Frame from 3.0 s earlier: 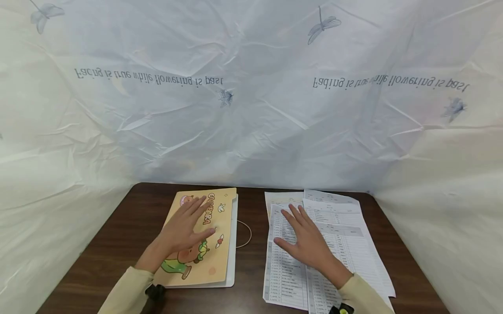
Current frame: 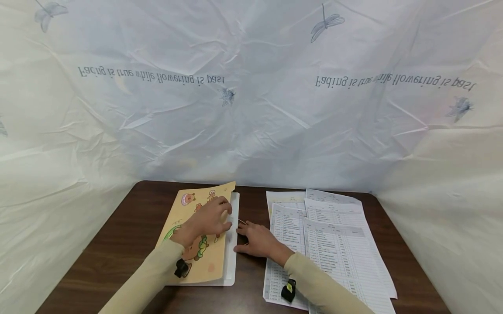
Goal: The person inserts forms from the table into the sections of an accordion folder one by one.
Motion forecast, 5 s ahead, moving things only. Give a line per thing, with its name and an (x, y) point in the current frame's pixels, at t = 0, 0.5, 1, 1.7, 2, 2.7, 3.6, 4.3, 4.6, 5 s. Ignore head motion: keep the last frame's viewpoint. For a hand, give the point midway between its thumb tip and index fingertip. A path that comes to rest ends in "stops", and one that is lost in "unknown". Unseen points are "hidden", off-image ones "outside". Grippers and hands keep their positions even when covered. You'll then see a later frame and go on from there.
left hand: (231, 220) (224, 212) (214, 209) (199, 203) (197, 204) (193, 204) (190, 200) (184, 197) stops
right hand: (235, 242) (235, 242) (235, 242) (235, 242) (235, 242) (236, 243) (284, 226) (346, 236) (363, 246) (374, 256)

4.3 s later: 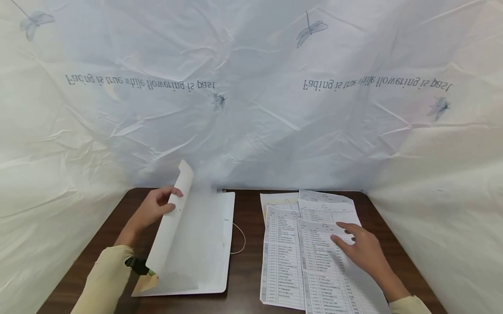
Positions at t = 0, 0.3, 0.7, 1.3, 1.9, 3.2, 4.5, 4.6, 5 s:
white printed form: (339, 265) (339, 265) (339, 265) (339, 267) (338, 263) (323, 243) (269, 214) (265, 211) (251, 202)
right hand: (339, 234) (355, 243) (366, 252) (370, 261) (374, 262) (356, 226) (304, 193) (300, 191) (287, 181)

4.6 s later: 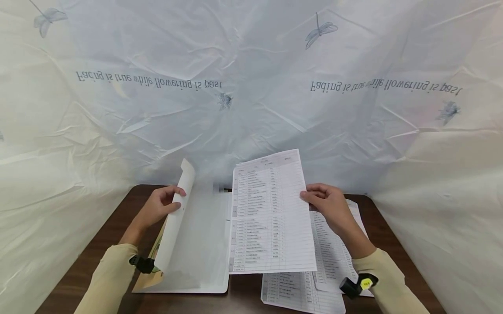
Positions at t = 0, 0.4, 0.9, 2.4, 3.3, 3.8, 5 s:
yellow cartoon accordion folder: (191, 241) (191, 240) (189, 241) (178, 243) stops
white printed form: (270, 212) (256, 203) (238, 200) (212, 216) (201, 218) (199, 220) (197, 221)
right hand: (305, 193) (292, 183) (274, 180) (240, 187) (221, 194) (215, 199) (212, 201)

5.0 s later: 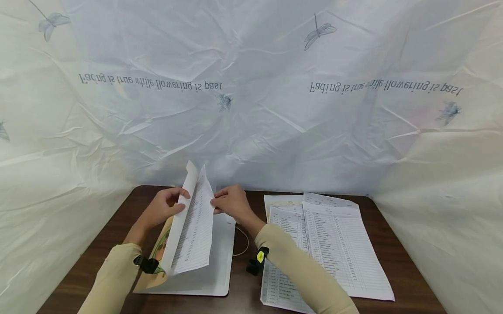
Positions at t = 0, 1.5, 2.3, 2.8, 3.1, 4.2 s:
yellow cartoon accordion folder: (177, 242) (186, 243) (186, 240) (187, 241) (189, 248) (190, 246)
right hand: (212, 201) (205, 206) (205, 204) (221, 197) (245, 201) (328, 210)

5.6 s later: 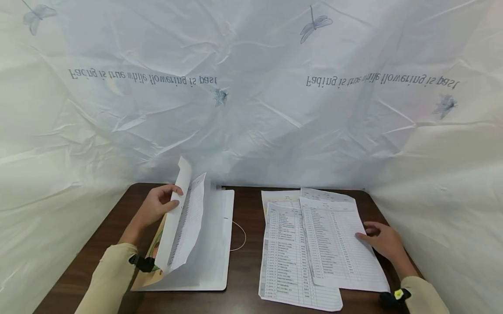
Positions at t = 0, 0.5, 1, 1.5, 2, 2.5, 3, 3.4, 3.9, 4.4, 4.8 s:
white printed form: (340, 241) (340, 241) (341, 241) (343, 234) (335, 222) (315, 216) (295, 211) (281, 208) (267, 205) (251, 206) (242, 210)
right hand: (367, 233) (369, 235) (371, 236) (372, 228) (367, 215) (348, 208) (328, 204) (315, 202) (301, 197) (286, 197) (276, 198)

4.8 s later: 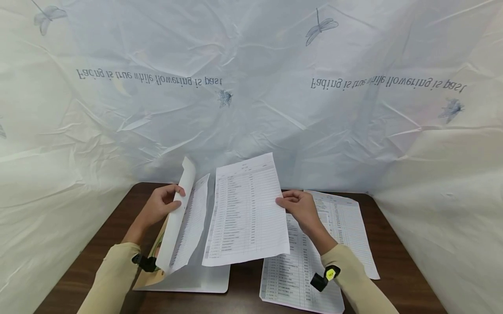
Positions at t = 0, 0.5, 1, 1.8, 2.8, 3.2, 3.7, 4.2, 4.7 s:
white printed form: (245, 210) (235, 214) (228, 217) (218, 222) (209, 225) stops
right hand: (279, 200) (269, 201) (260, 204) (241, 207) (221, 211) (215, 212) (209, 216) (223, 206) (252, 201)

